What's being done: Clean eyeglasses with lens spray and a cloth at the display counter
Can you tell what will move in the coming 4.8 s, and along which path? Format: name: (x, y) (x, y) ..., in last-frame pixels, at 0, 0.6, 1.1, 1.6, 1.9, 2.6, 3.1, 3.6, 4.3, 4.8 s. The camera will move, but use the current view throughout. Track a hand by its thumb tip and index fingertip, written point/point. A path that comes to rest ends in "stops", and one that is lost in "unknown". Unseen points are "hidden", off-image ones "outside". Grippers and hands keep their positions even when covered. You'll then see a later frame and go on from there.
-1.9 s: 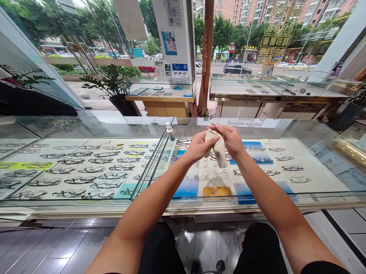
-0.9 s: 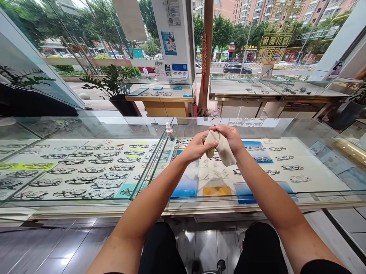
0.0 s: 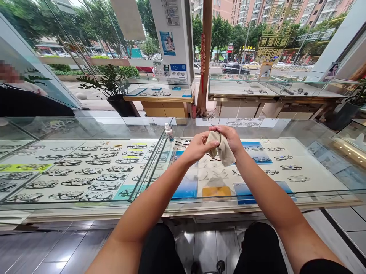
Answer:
thin-framed eyeglasses: (213, 128) (213, 127) (209, 132) (206, 132) (207, 132) (208, 131) (204, 134) (206, 132) stops
beige cleaning cloth: (220, 148) (218, 145) (206, 135) (203, 136) (205, 136) (205, 138) (200, 136) stops
left hand: (223, 144)/(218, 142) (217, 131)/(214, 141) (199, 120)/(206, 127) (201, 121)/(203, 133) (207, 126)/(207, 130) (212, 131)/(207, 126) (205, 123)/(202, 128) (202, 123)/(202, 129) (212, 132)/(207, 126) (211, 129)/(205, 128)
right hand: (215, 126)/(212, 129) (216, 124)/(212, 128) (213, 127)/(211, 132) (207, 133)/(208, 139) (209, 132)/(210, 139) (209, 132)/(208, 138) (203, 137)/(201, 142) (208, 132)/(207, 139) (209, 132)/(209, 138) (206, 135)/(204, 142)

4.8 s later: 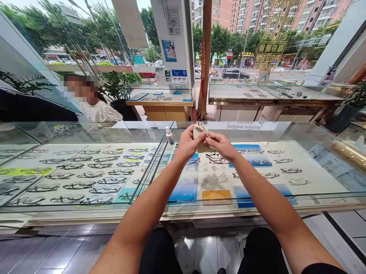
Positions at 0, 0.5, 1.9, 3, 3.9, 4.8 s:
thin-framed eyeglasses: (205, 135) (207, 134) (203, 136) (210, 132) (209, 132) (228, 126)
beige cleaning cloth: (202, 138) (206, 140) (202, 143) (198, 143) (205, 139) (230, 192)
left hand: (210, 132)/(204, 132) (204, 129)/(205, 132) (198, 125)/(200, 134) (196, 127)/(198, 125) (210, 132)/(202, 134) (233, 181)/(226, 177)
right hand: (205, 138)/(204, 145) (208, 134)/(210, 141) (205, 138)/(204, 144) (218, 125)/(216, 130) (210, 135)/(209, 140) (227, 120)/(223, 126)

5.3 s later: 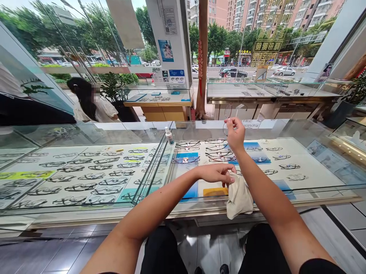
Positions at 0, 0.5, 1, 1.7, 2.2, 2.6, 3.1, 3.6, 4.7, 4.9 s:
thin-framed eyeglasses: (230, 123) (236, 108) (208, 121) (199, 125) (197, 128) (196, 125) (192, 126) (193, 123) stops
beige cleaning cloth: (238, 196) (238, 200) (232, 203) (227, 201) stops
left hand: (239, 187)/(233, 179) (237, 191)/(235, 181) (224, 188)/(227, 184) (199, 128)/(192, 130) (198, 133)/(194, 122) (191, 128)/(182, 120) (190, 128)/(177, 120) (188, 127)/(175, 118) (189, 127)/(177, 121) (189, 127)/(176, 122)
right hand: (229, 118)/(224, 124) (235, 106)/(228, 112) (212, 111)/(207, 118) (203, 122)/(202, 129) (201, 131)/(203, 137) (204, 127)/(207, 118) (196, 129)/(205, 117) (198, 126)/(207, 116) stops

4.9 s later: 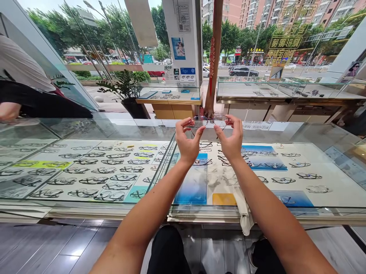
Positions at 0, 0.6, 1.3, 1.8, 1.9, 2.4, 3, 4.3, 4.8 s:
right hand: (215, 125)/(224, 116) (215, 126)/(223, 117) (215, 126)/(222, 117) (215, 126)/(222, 118) (215, 126)/(222, 118) (215, 126)/(222, 118) (215, 126)/(223, 116) (215, 127)/(222, 115) (228, 122)/(223, 117)

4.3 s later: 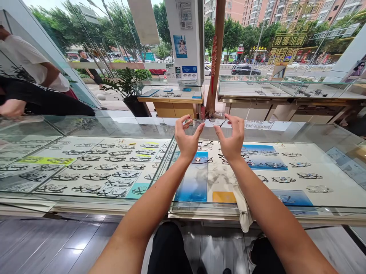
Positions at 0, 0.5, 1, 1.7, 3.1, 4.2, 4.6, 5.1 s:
left hand: (204, 124)/(190, 117) (204, 125)/(189, 116) (205, 126)/(190, 116) (205, 125)/(189, 115) (205, 125)/(192, 117) (211, 129)/(200, 115) (214, 129)/(213, 132) (214, 128)/(210, 131)
right hand: (216, 125)/(223, 114) (228, 121)/(224, 116) (229, 119)/(224, 118) (226, 119)/(221, 118) (225, 122)/(223, 122) (216, 128)/(215, 129) (215, 127)/(214, 128) (211, 130)/(210, 129)

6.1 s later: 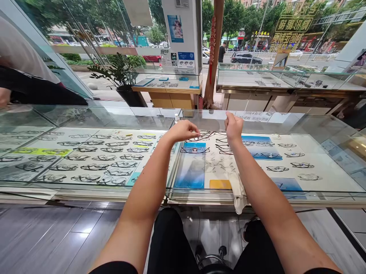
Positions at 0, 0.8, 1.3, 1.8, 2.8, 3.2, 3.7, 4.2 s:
thin-framed eyeglasses: (200, 136) (196, 145) (196, 143) (208, 121) (209, 120) (209, 118) (213, 116) (210, 117)
left hand: (201, 137)/(198, 138) (194, 143)/(193, 143) (195, 140)/(196, 139) (209, 123)/(205, 125) (209, 120)/(206, 122) (208, 119)/(205, 120) stops
right hand: (228, 106)/(233, 124) (223, 106)/(231, 125) (219, 107)/(230, 125) (224, 110)/(230, 123) (210, 122)/(221, 122) (215, 120)/(223, 117) (224, 117)/(226, 116) (217, 120)/(216, 113)

